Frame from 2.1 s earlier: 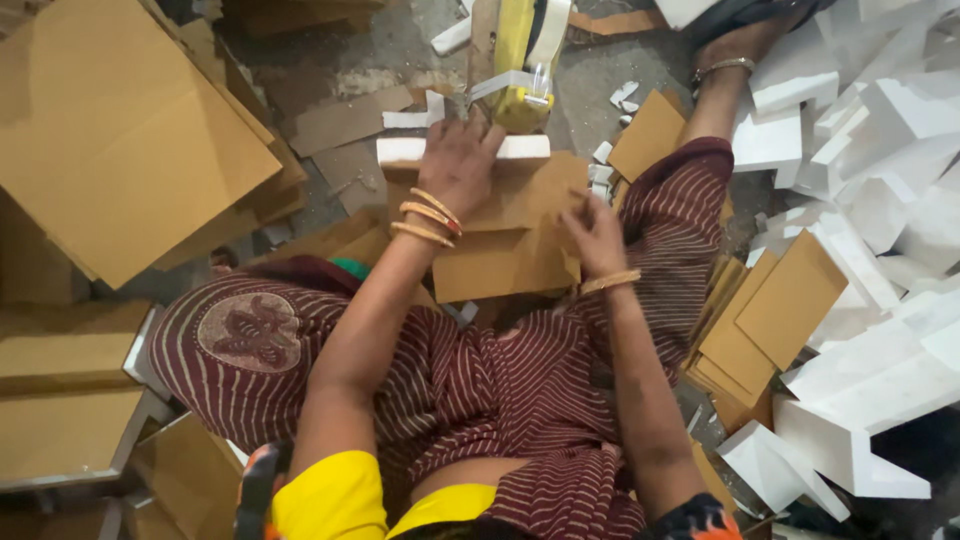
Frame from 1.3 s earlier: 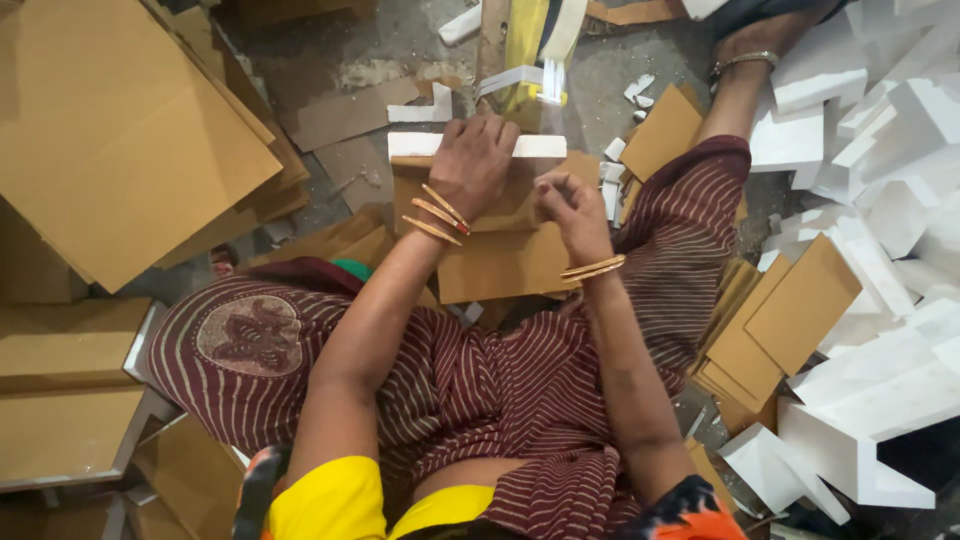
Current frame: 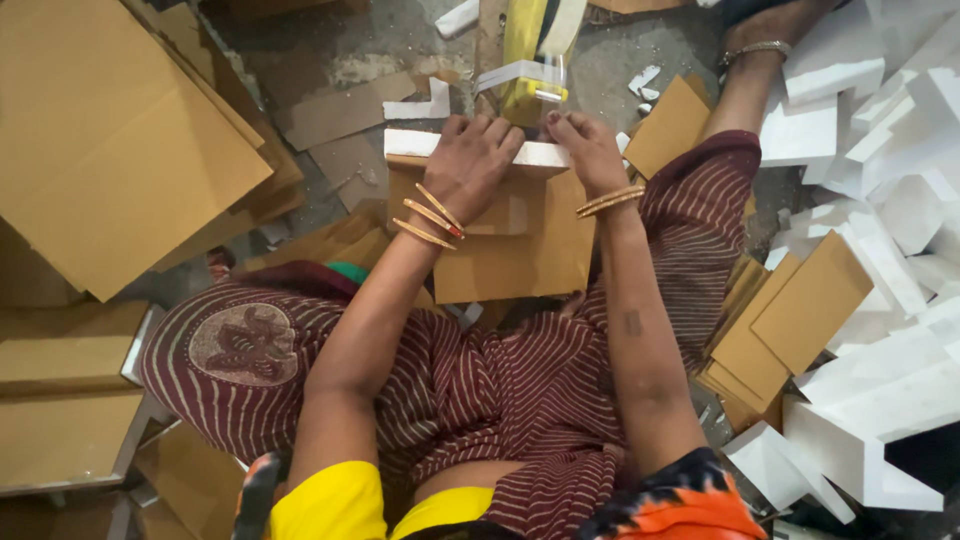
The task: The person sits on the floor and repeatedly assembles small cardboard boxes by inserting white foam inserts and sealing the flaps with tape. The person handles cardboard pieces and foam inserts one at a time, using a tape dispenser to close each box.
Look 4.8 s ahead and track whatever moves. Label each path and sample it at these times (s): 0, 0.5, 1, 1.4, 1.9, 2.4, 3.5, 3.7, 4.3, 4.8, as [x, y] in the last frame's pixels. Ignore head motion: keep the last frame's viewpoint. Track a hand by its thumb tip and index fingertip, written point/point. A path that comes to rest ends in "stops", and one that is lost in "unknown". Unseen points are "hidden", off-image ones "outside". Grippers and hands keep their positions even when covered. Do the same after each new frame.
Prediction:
white foam corner piece covered in cardboard: [483, 174] [486, 176] [492, 185] [531, 193] [523, 190] [576, 205] [569, 199] [562, 202] [558, 200] [556, 226]
left hand: [499, 159]/[514, 142] [507, 166]/[523, 145] [521, 182]/[533, 165] [469, 159]/[481, 129] [475, 163]/[485, 120] [519, 182]/[521, 157] [521, 181]/[529, 150] [517, 186]/[523, 155] [506, 176]/[508, 146] [500, 186]/[510, 163]
right hand: [555, 119]/[545, 133] [549, 140]/[538, 138] [542, 203]/[546, 160] [612, 206]/[592, 157] [569, 88]/[563, 87] [537, 195]/[533, 188] [587, 168]/[595, 156] [549, 131]/[539, 136] [538, 128]/[544, 133] [565, 197]/[569, 183]

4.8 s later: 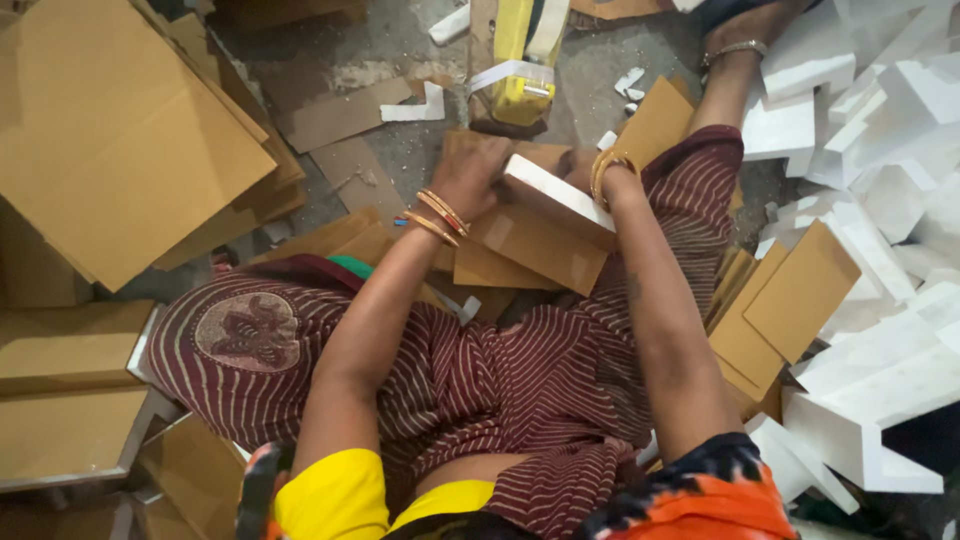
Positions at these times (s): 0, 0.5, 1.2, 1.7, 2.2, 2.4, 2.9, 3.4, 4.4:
white foam corner piece covered in cardboard: [547, 219] [557, 216] [545, 214] [669, 108] hidden hidden hidden hidden hidden
white L-shaped foam piece: hidden hidden hidden hidden hidden hidden outside [906, 158] [532, 275]
brown cardboard sheet: [498, 262] [498, 262] [498, 262] [498, 262] [498, 262] [498, 262] [498, 262] [498, 262] [552, 198]
left hand: [493, 179]/[502, 157] [525, 197]/[535, 130] [501, 197]/[511, 131] [506, 196]/[497, 161] [505, 200]/[496, 145] [500, 202]/[498, 146] [511, 195]/[511, 133] [500, 191]/[494, 127] [509, 184]/[507, 147]
right hand: [556, 191]/[559, 179] [572, 223]/[575, 181] [598, 235]/[604, 197] [681, 208]/[691, 197] [547, 232]/[551, 201] [764, 205]/[794, 185] [919, 147]/outside [920, 227]/[928, 215] [581, 254]/[576, 237]

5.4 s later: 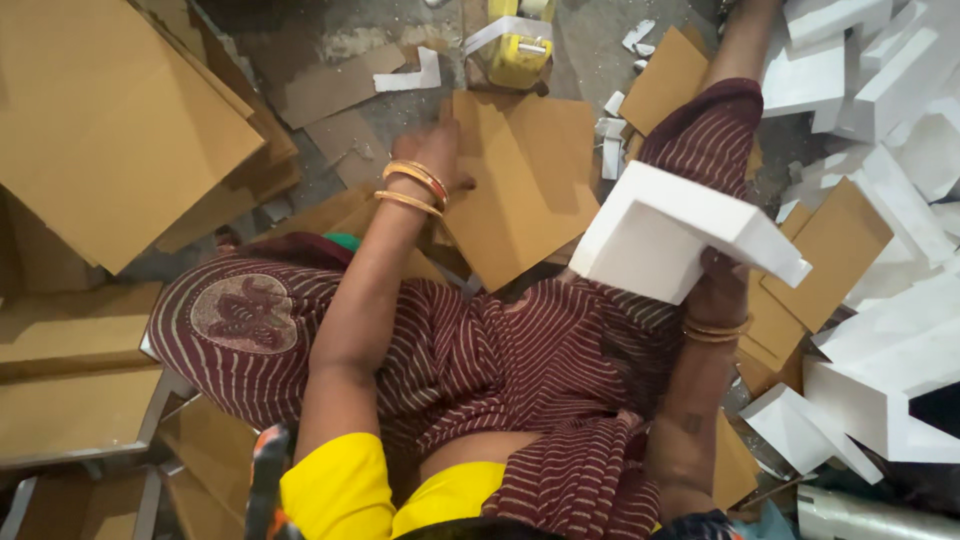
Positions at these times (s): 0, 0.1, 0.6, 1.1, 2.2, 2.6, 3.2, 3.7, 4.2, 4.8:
white L-shaped foam piece: [682, 225] [695, 221] [739, 218] [747, 203] [738, 215] [744, 217] [730, 217] [673, 219] [507, 246] [505, 218]
brown cardboard sheet: [518, 187] [519, 189] [512, 181] [525, 180] [518, 110] [548, 169] [513, 200] [515, 198] [500, 164] [517, 148]
left hand: [470, 187]/[450, 137] [469, 182]/[448, 123] [455, 142]/[460, 115] [440, 178]/[453, 164] [437, 149]/[437, 125] [483, 222]/[507, 198] [491, 213]/[490, 163] [475, 204]/[460, 156] [434, 190]/[423, 178] [439, 162]/[441, 158]
right hand: [710, 257]/[713, 235] [717, 253]/[720, 228] [730, 254]/[731, 222] [728, 243]/[725, 215] [729, 249]/[720, 218] [723, 251]/[720, 219] [714, 249]/[709, 221] [691, 237]/[687, 226] [551, 249]/[558, 224] [547, 207]/[562, 188]

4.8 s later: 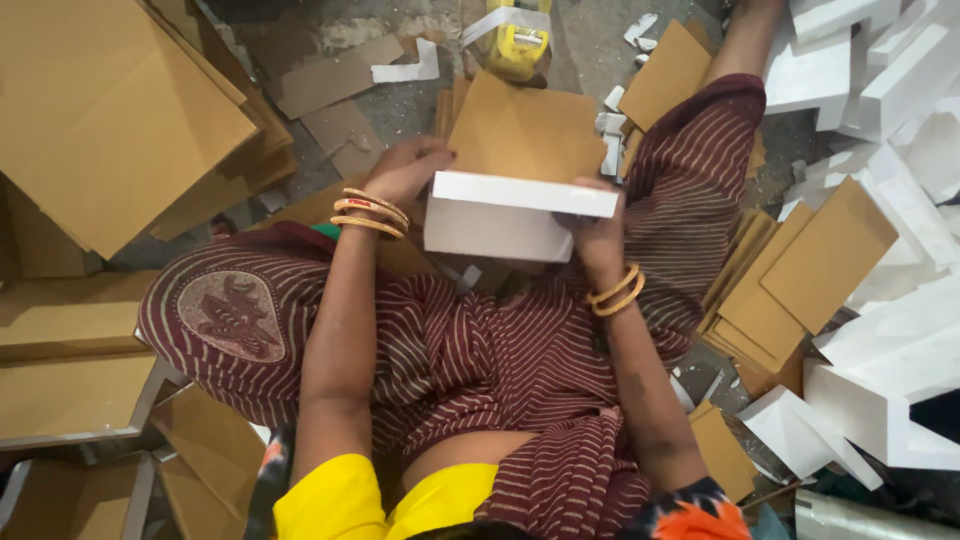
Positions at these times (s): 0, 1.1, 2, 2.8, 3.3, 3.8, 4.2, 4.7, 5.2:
white L-shaped foam piece: [513, 214] [509, 194] [509, 199] [525, 171] [520, 118] [516, 125] stops
brown cardboard sheet: [525, 143] [517, 131] [517, 132] [533, 123] hidden hidden hidden hidden hidden
left hand: [447, 157]/[448, 152] [459, 89]/[459, 77] [439, 112]/[430, 85] [499, 155]/[502, 121] [490, 105]/[499, 51] [486, 104]/[492, 74] [507, 118]/[508, 67] [509, 118]/[510, 75] [505, 119]/[505, 79]
right hand: [555, 204]/[571, 186] [553, 180]/[560, 141] [553, 185]/[561, 149] [549, 167]/[583, 116] [554, 121]/[596, 55] [552, 113]/[581, 73] [552, 118]/[583, 72] [828, 234]/[920, 235] [805, 242]/[866, 258]

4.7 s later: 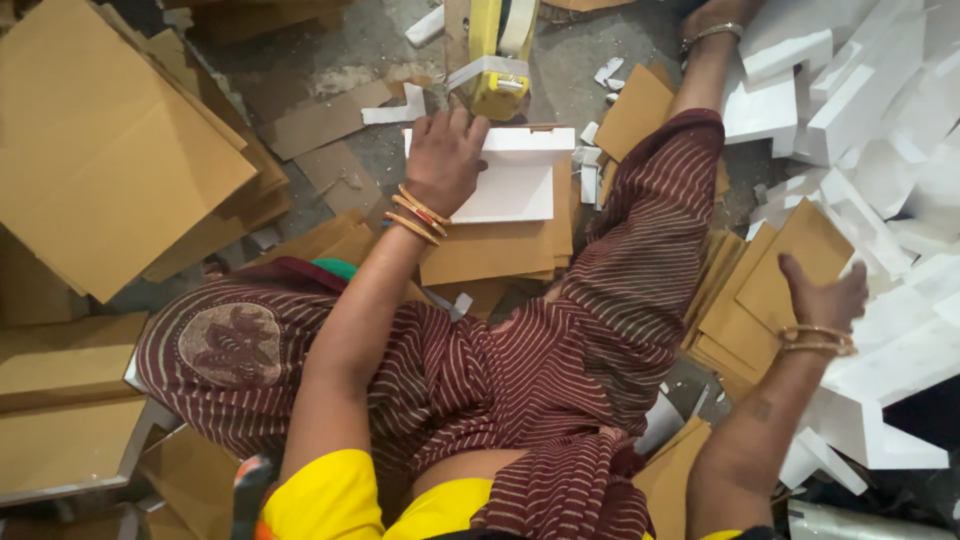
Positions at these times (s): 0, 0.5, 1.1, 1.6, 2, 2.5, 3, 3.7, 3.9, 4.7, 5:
white L-shaped foam piece: [495, 170] [494, 172] [495, 172] [540, 136] [540, 134] [499, 149] [510, 146] [495, 149] [493, 148] [495, 142] [480, 144]
brown cardboard sheet: [792, 270] [788, 272] [823, 277] [505, 202] [488, 189] [485, 210] [484, 202] [485, 196] [482, 191] [486, 192] [471, 188]
left hand: [484, 165]/[483, 128] [480, 166]/[478, 130] [481, 165]/[478, 128] [472, 147]/[475, 129] [461, 136]/[457, 104] [478, 164]/[479, 130] [489, 175]/[472, 139] [470, 156]/[479, 133] [468, 158]/[477, 135] [451, 163]/[427, 129] [419, 145]/[425, 125]
right hand: [781, 259]/[860, 257] [762, 267]/[818, 279] [814, 283]/[904, 285] [539, 233]/[525, 218] [521, 235]/[497, 209] [516, 248]/[493, 230] [513, 249]/[481, 226] [497, 220]/[497, 192] [561, 190]/[597, 154] [520, 165]/[569, 113] [505, 161]/[534, 128]

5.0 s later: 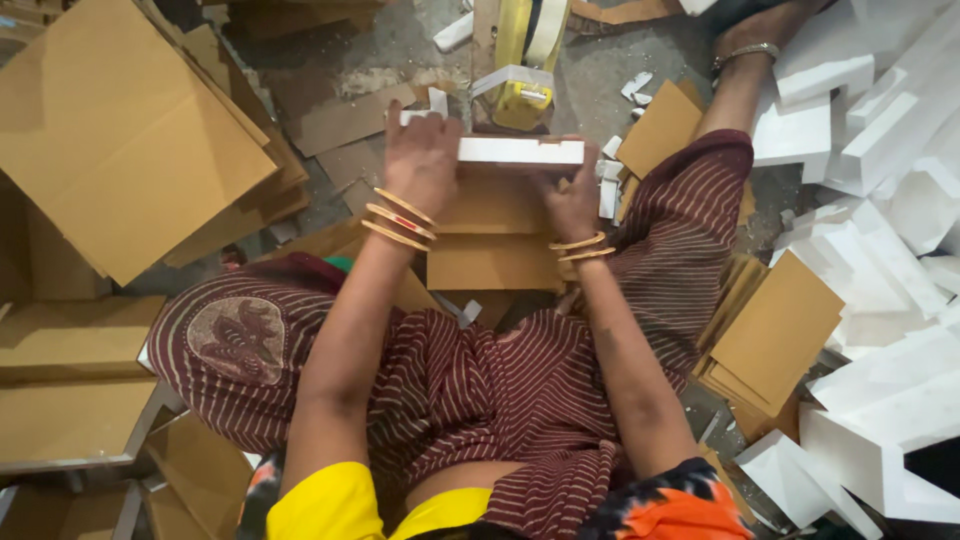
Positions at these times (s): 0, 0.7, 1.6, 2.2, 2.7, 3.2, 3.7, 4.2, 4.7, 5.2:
white L-shaped foam piece: [507, 154] [491, 150] [489, 159] [487, 154] [500, 169] [508, 165] [555, 169] [578, 159] stops
brown cardboard sheet: [495, 199] [494, 198] [490, 206] [490, 200] [499, 215] [506, 213] [540, 217] [537, 206] [563, 204] [551, 204]
left hand: [446, 153]/[454, 133] [485, 174]/[477, 141] [470, 169]/[473, 119] [458, 160]/[472, 123] [481, 166]/[496, 142] [490, 164]/[502, 142] [491, 177]/[491, 144] [506, 166]/[509, 133] [518, 165]/[513, 139] [498, 171]/[508, 141]
right hand: [530, 172]/[562, 141] [551, 73]/[547, 78] [535, 181]/[547, 196] [539, 119]/[531, 126] [549, 159]/[540, 141] [558, 200]/[565, 166] [615, 115]/[612, 108] [541, 170]/[539, 161] [522, 190]/[518, 184] [558, 140]/[562, 134]

